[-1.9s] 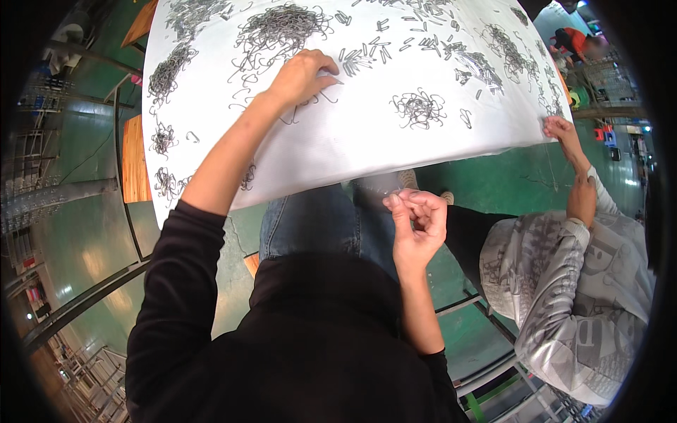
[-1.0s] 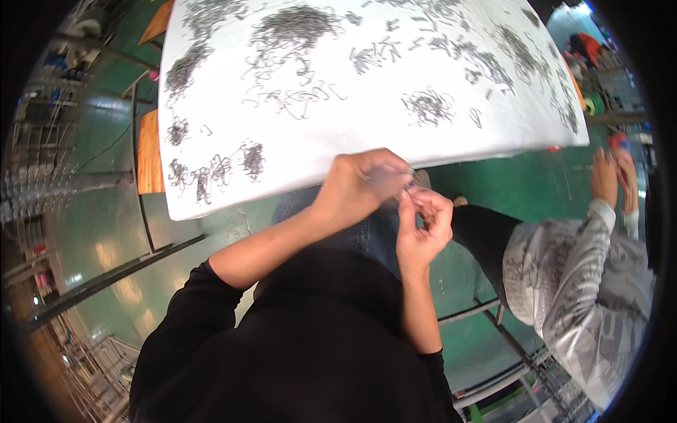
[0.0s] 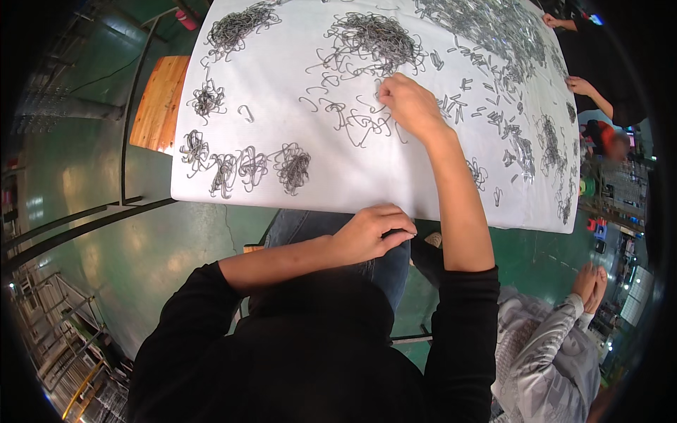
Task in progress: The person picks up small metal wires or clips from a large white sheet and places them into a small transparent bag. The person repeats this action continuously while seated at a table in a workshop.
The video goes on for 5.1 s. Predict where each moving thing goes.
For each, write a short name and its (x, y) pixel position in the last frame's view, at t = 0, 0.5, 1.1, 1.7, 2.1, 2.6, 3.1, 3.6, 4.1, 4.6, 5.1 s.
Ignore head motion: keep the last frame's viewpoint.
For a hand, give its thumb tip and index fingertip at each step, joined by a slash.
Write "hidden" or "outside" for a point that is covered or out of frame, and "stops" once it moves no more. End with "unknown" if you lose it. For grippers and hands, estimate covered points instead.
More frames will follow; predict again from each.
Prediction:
small linked metal clip assembly: (419, 231) (416, 227) (431, 239) (419, 233) (423, 235) (425, 237) (435, 232) hidden hidden hidden (399, 226)
bent metal wire hook: (380, 104) (430, 224) hidden hidden hidden hidden hidden hidden hidden hidden hidden
bent metal wire hook: hidden hidden hidden hidden hidden hidden hidden hidden hidden (489, 173) (495, 190)
left hand: (408, 239)/(412, 233) (404, 229)/(412, 224) (415, 239)/(429, 229) (410, 94)/(413, 88) (396, 89)/(400, 83) (430, 224)/(432, 217) (430, 233)/(435, 226) (413, 234)/(415, 228) (380, 238)/(386, 232) (384, 229)/(390, 224) (391, 228)/(397, 222)
right hand: (387, 97)/(387, 95) (435, 227)/(448, 222) (435, 250)/(447, 256) (423, 245)/(436, 251) (423, 242)/(433, 246) (421, 244)/(431, 250) (422, 240)/(433, 243) (384, 110)/(382, 108) (358, 105)/(361, 99) (475, 158)/(477, 154) (500, 191)/(502, 188)

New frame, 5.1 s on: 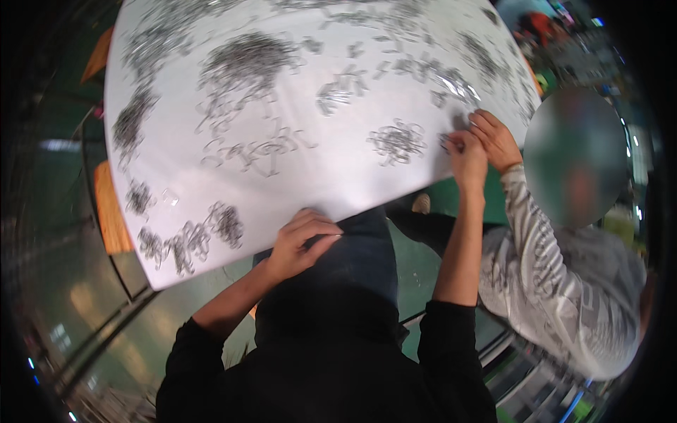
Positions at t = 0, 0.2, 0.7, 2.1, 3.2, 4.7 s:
small linked metal clip assembly: (342, 234) (345, 238) hidden (386, 248) (378, 221) hidden
left hand: (335, 238)/(337, 232) (340, 242)/(339, 237) (344, 241)/(344, 237) (330, 99)/(329, 90) (378, 217)/(379, 209) (369, 252)/(367, 247)
right hand: (449, 142)/(451, 138) (377, 116)/(375, 111) (281, 87)/(285, 82) (387, 254)/(406, 252) (378, 224)/(392, 220) (251, 96)/(243, 90)

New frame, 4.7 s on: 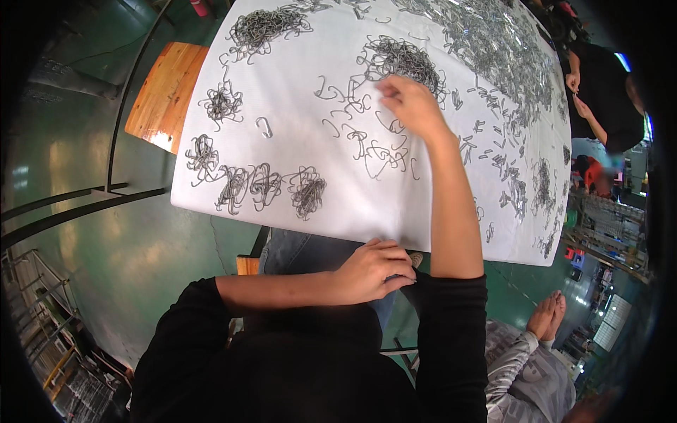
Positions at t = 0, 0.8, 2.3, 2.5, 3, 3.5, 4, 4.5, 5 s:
bent metal wire hook: hidden hidden hidden (354, 110) (391, 124) hidden hidden hidden hidden
right hand: (385, 98)/(380, 88) (435, 135)/(435, 131) (382, 94)/(377, 93) (360, 113)/(364, 108) (398, 123)/(400, 132) (371, 102)/(373, 99) (358, 94)/(354, 97) (406, 90)/(387, 87) (473, 204)/(472, 207)

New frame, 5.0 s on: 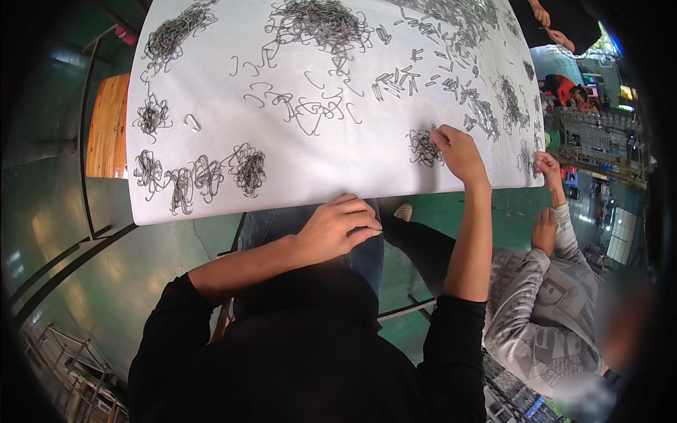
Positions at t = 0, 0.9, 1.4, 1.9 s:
left hand: (373, 234)/(377, 229) (374, 234)/(376, 229) (348, 229)/(355, 224) (342, 218)/(349, 212)
right hand: (434, 135)/(435, 139) (349, 73)/(355, 71) (337, 92)/(335, 80) (356, 93)/(357, 88)

